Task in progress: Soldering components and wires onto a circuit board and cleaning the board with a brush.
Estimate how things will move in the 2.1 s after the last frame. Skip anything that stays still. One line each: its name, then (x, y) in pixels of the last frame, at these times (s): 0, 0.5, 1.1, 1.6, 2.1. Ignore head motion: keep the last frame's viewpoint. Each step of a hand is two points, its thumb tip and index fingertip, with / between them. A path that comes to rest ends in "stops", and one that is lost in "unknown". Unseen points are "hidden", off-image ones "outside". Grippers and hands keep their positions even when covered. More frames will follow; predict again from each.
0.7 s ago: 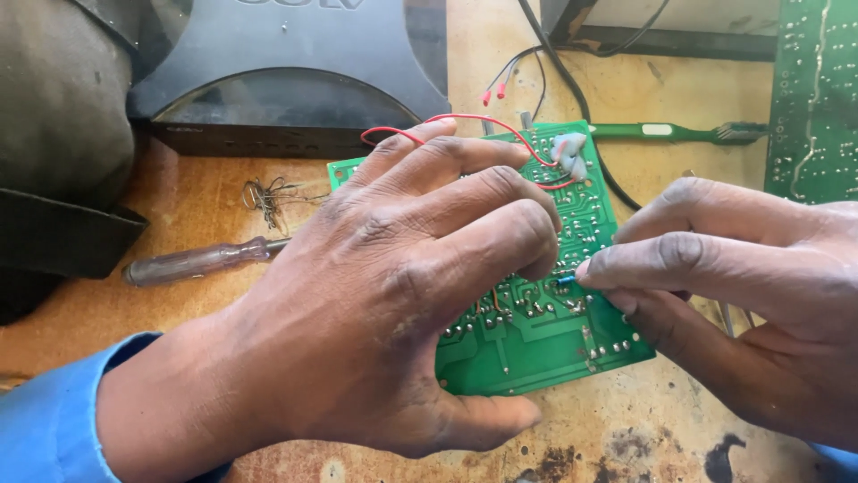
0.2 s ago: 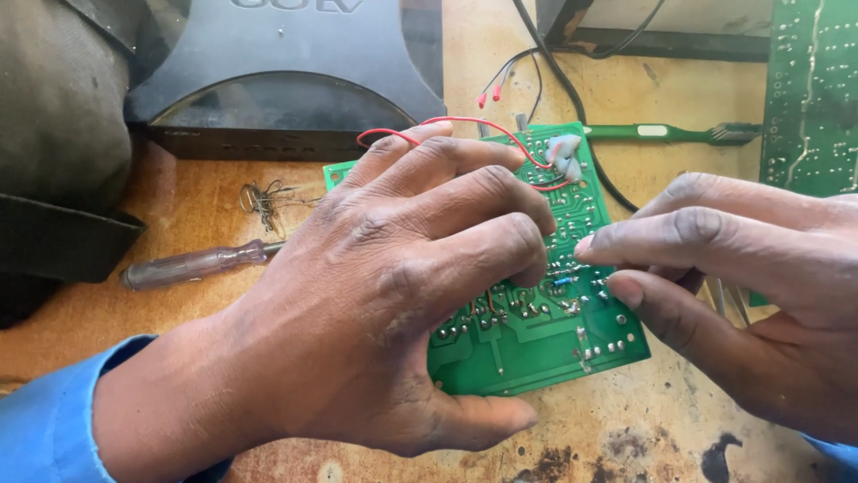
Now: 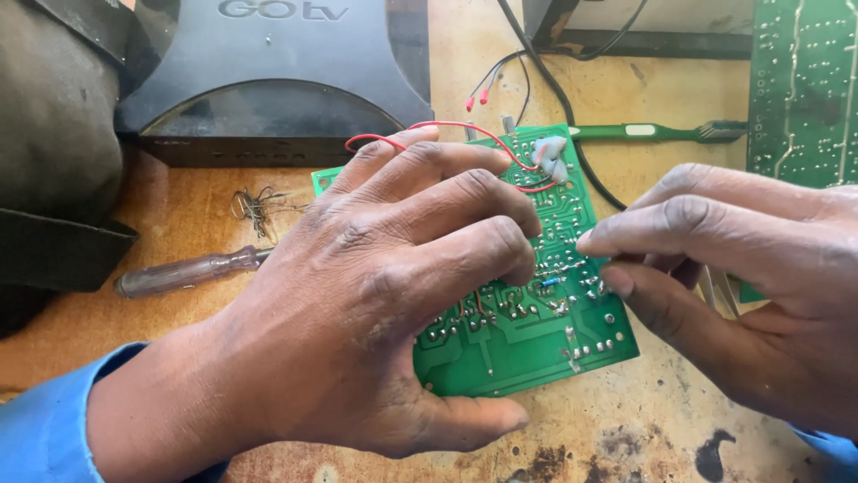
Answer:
left hand: (541, 420)/(518, 282) (391, 269)/(359, 191) (267, 216)/(275, 246) (211, 222)/(246, 218) (324, 211)/(375, 210)

